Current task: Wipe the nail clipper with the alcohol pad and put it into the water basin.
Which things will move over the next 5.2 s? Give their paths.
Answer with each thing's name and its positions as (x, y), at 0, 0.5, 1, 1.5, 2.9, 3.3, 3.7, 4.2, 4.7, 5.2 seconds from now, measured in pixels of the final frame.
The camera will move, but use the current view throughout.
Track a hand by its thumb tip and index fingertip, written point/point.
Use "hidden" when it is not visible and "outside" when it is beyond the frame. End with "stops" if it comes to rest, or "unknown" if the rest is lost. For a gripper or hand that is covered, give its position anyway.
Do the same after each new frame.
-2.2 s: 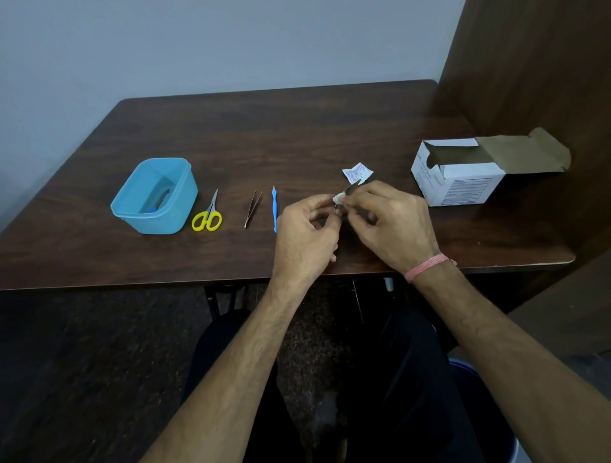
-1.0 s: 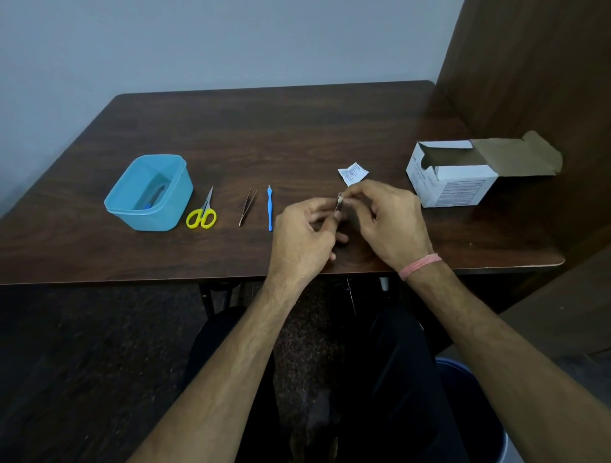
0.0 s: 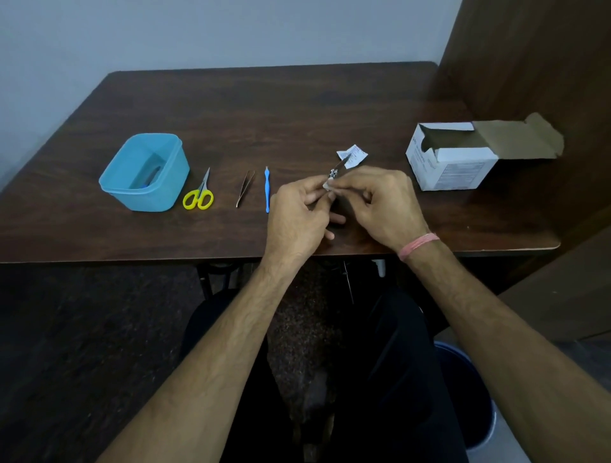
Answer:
white alcohol pad: (327, 185) (327, 174) (326, 178) (328, 175) (339, 173) (336, 174) (332, 182) (334, 178) (331, 180) (335, 177)
left hand: (326, 193)/(337, 178) (323, 188)/(329, 174) (321, 187)/(328, 178) (321, 190)/(330, 177) (328, 189)/(336, 174) (329, 190)/(338, 173) (325, 191)/(333, 173) (325, 188)/(337, 175) (327, 187)/(329, 176) (335, 184)/(325, 167)
right hand: (345, 187)/(332, 180) (343, 186)/(328, 173) (341, 191)/(330, 177) (341, 187)/(332, 173) (352, 180)/(349, 173) (352, 182)/(343, 174) (345, 187)/(340, 182) (346, 186)/(344, 180) (346, 187)/(341, 182) (348, 183)/(346, 177)

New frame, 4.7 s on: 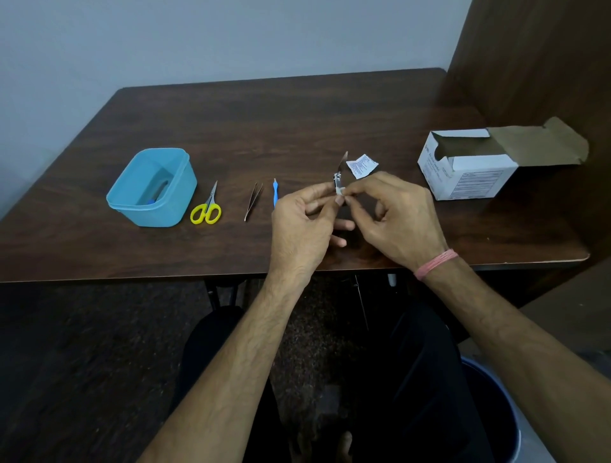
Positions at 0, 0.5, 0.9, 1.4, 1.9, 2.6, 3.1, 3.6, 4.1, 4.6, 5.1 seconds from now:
metal nail clipper: (339, 179) (337, 183) (341, 186) (338, 181) (339, 186) (343, 192) (346, 192) (344, 192) (341, 189) (339, 186) (339, 184)
white alcohol pad: (341, 191) (346, 188) (344, 183) (343, 177) (338, 186) (340, 188) (346, 183) (343, 189) (341, 195) (338, 188) (340, 194)
left hand: (337, 198)/(339, 186) (346, 196)/(334, 177) (346, 201)/(343, 180) (340, 198)/(339, 173) (341, 199)/(341, 177) (344, 202)/(350, 186) (347, 203)/(349, 183) (344, 201)/(348, 185) (343, 200)/(343, 184) (343, 201)/(347, 182) (342, 202)/(341, 180)
right hand: (357, 198)/(352, 193) (360, 194)/(357, 188) (362, 190)/(356, 183) (361, 192)/(351, 176) (360, 193)/(347, 184) (358, 194)/(350, 187) (363, 192)/(357, 183) (361, 194)/(354, 186) (358, 199)/(351, 191) (361, 196)/(347, 184) (359, 198)/(350, 190)

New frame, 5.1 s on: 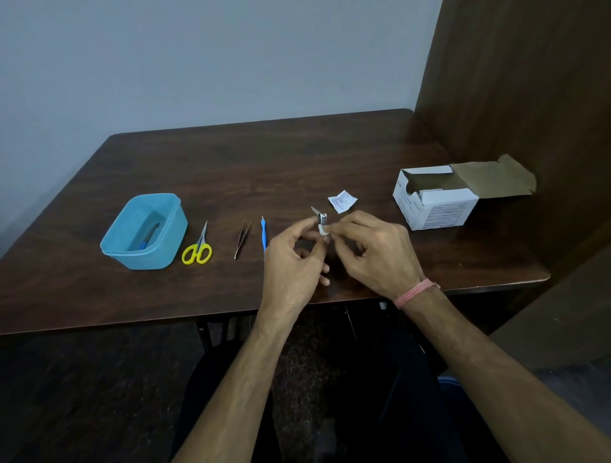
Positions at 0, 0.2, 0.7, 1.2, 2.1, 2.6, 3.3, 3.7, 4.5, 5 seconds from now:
white alcohol pad: (323, 230) (322, 231) (320, 231) (323, 226) (330, 217) (327, 218) (332, 217) (331, 221) (334, 235) (337, 225)
left hand: (325, 237)/(324, 217) (323, 238)/(323, 218) (325, 239)/(325, 219) (319, 221)/(320, 227) (321, 232)/(327, 223) (320, 232)/(326, 223) (322, 230)/(327, 224) (325, 231)/(326, 223) (325, 229)/(321, 228) (331, 235)/(324, 226)
right hand: (340, 233)/(331, 226) (341, 234)/(331, 226) (338, 234)/(330, 228) (337, 244)/(333, 239) (347, 222)/(339, 214) (345, 223)/(338, 214) (347, 219)/(340, 212) (343, 227)/(337, 224) (339, 234)/(339, 235) (343, 226)/(343, 225)

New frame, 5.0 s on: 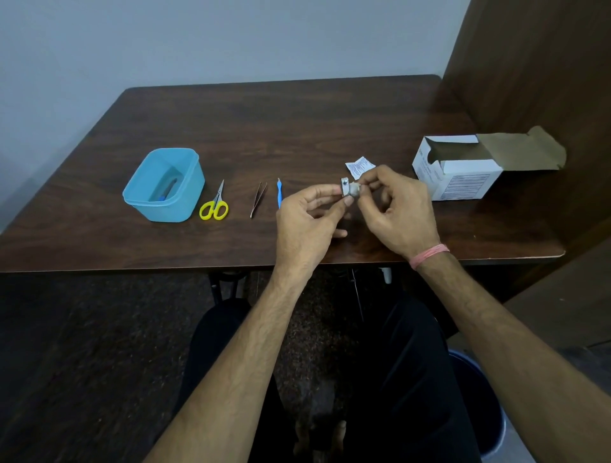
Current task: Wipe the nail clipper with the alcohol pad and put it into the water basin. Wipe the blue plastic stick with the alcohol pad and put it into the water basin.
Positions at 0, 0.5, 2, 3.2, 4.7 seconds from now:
metal nail clipper: (346, 188) (343, 194) (156, 150) (173, 188) (173, 188)
white alcohol pad: (354, 189) (352, 192) (311, 191) (381, 160) (348, 181)
blue plastic stick: (280, 196) (280, 196) (280, 196) (336, 189) (334, 200)
left hand: (348, 199)/(341, 189) (348, 205)/(324, 206) (164, 144)/(158, 148) (325, 200)/(325, 205) (321, 205)/(337, 210)
right hand: (361, 190)/(360, 189) (359, 192)/(360, 192) (321, 192)/(316, 193) (390, 165)/(388, 158) (359, 186)/(354, 181)

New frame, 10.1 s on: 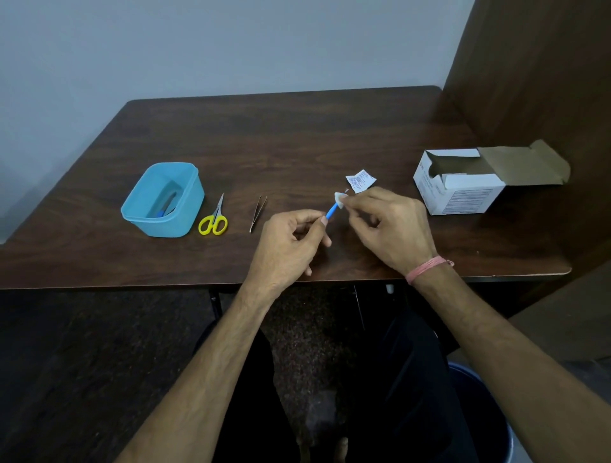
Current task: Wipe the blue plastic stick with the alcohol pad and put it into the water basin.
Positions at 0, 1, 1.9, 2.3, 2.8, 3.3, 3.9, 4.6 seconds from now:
left hand: (319, 218)/(330, 219) (323, 221)/(325, 215) (317, 220)/(323, 214) (317, 219)/(322, 213) (317, 220)/(323, 211) (318, 215)/(323, 207) (314, 213)/(320, 207) (320, 216)/(330, 219)
right hand: (356, 208)/(344, 195) (352, 205)/(346, 200) (354, 204)/(351, 200) (357, 204)/(355, 200) (349, 205)/(345, 200) (349, 204)/(346, 205) (360, 196)/(359, 194) (357, 199)/(352, 194)

